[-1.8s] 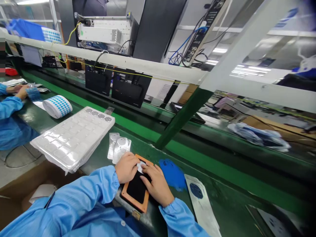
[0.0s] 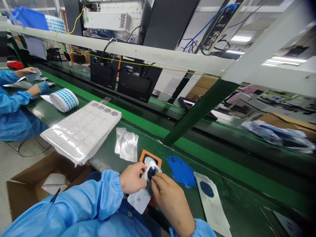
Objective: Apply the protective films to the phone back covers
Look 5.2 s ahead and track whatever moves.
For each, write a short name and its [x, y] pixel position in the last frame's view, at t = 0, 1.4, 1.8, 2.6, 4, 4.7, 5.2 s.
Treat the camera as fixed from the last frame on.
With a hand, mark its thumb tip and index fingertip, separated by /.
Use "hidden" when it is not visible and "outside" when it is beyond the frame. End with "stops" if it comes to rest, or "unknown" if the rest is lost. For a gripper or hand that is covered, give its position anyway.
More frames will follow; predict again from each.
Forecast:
grey phone back cover: [143, 191] [162, 192] [150, 174] [147, 179] [122, 145] [131, 145] [131, 145]
round camera lens cover: [115, 113] [115, 113] [115, 113] [115, 113] [115, 113] [116, 113] [146, 139]
left hand: [143, 182]/[149, 175] [152, 177]/[155, 170] [135, 169]/[140, 166] [147, 169]/[151, 166] [126, 133]/[126, 127] [119, 110]/[117, 109] [143, 136]/[145, 132]
right hand: [153, 180]/[150, 179] [162, 191]/[158, 175] [157, 178]/[150, 166] [163, 179]/[149, 169] [129, 156]/[128, 148] [130, 151]/[131, 151] [146, 146]/[148, 135]

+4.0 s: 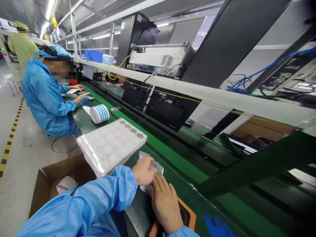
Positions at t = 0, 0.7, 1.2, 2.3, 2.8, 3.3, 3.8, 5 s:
grey phone back cover: [147, 175] [158, 179] stops
round camera lens cover: [140, 136] [142, 135] [178, 178] [180, 215] [178, 211] stops
round blue protective film: outside outside outside outside outside [187, 230] [187, 236] hidden
left hand: [152, 162]/[153, 155] [146, 133]/[143, 131] [174, 173]/[177, 170] [173, 215]/[180, 218] [186, 221]/[186, 217] outside/[183, 235] outside outside/[194, 235]
right hand: [151, 190]/[151, 180] [153, 184]/[154, 186] [177, 188]/[181, 175] outside outside outside/[184, 234] outside outside/[198, 232]

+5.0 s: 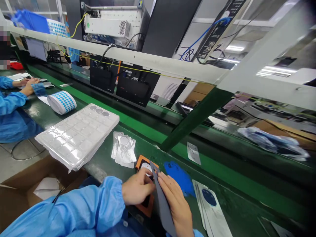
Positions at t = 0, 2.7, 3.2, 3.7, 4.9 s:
grey phone back cover: [162, 199] [123, 144] hidden hidden hidden
stack of silver phone back covers: [124, 149] [124, 149] [118, 148] [120, 149] [124, 138]
left hand: [154, 188]/[155, 179] [119, 146]/[118, 138] [118, 142]/[118, 139] [119, 141]/[117, 138] [124, 144]/[122, 135]
right hand: [163, 192]/[156, 176] [135, 155]/[138, 150] [120, 142]/[126, 141] [122, 143]/[125, 141] [122, 143]/[125, 135]

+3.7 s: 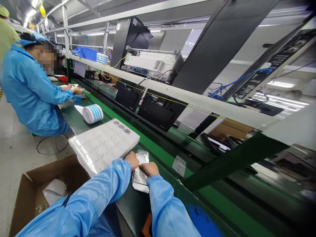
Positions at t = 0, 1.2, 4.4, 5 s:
stack of silver phone back covers: [141, 172] [150, 162] [83, 124] [83, 124]
round camera lens cover: [127, 130] [127, 130] [131, 128] [160, 187]
left hand: [138, 162]/[136, 158] [146, 168]/[144, 157] [138, 124]/[136, 122] [165, 194]/[165, 188]
right hand: [140, 165]/[144, 164] [144, 166]/[147, 159] [190, 204]/[186, 202] [177, 205]/[173, 199]

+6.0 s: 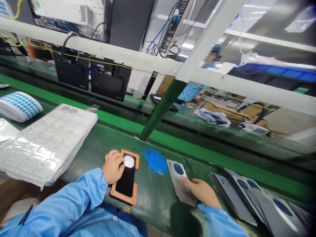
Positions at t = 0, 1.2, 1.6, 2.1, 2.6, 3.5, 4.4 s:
grey phone back cover: [182, 181] [120, 192] [124, 194] [121, 188] [135, 181] [127, 173] [125, 178]
round blue protective film: [179, 169] [128, 172] [132, 172] [160, 151] hidden hidden hidden
left hand: [122, 165]/[126, 162] [122, 184]/[127, 178] [126, 184]/[131, 178] [122, 182]/[124, 172] [139, 182]/[142, 173] [114, 166]/[117, 163] [128, 165]/[129, 161]
right hand: [182, 178]/[188, 184] [130, 177]/[127, 178] [133, 183]/[130, 185] [163, 155]/[160, 158] [133, 192]/[134, 174] [137, 177]/[127, 167] [130, 153]/[125, 148]

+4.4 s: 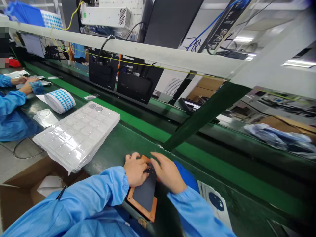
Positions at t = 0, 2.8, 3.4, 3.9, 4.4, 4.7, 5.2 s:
grey phone back cover: [146, 189] [126, 146] [123, 149] stops
grey phone back cover: [218, 209] [218, 209] [218, 209] [218, 209] [221, 218] [236, 222] [150, 197]
round camera lens cover: [99, 109] hidden [149, 168] [149, 170] stops
right hand: [153, 162]/[147, 155] [120, 153]/[120, 142] [152, 175]/[149, 170] [149, 180]/[145, 175] [216, 208]/[230, 215] [234, 211]/[233, 213] [155, 191]/[158, 183]

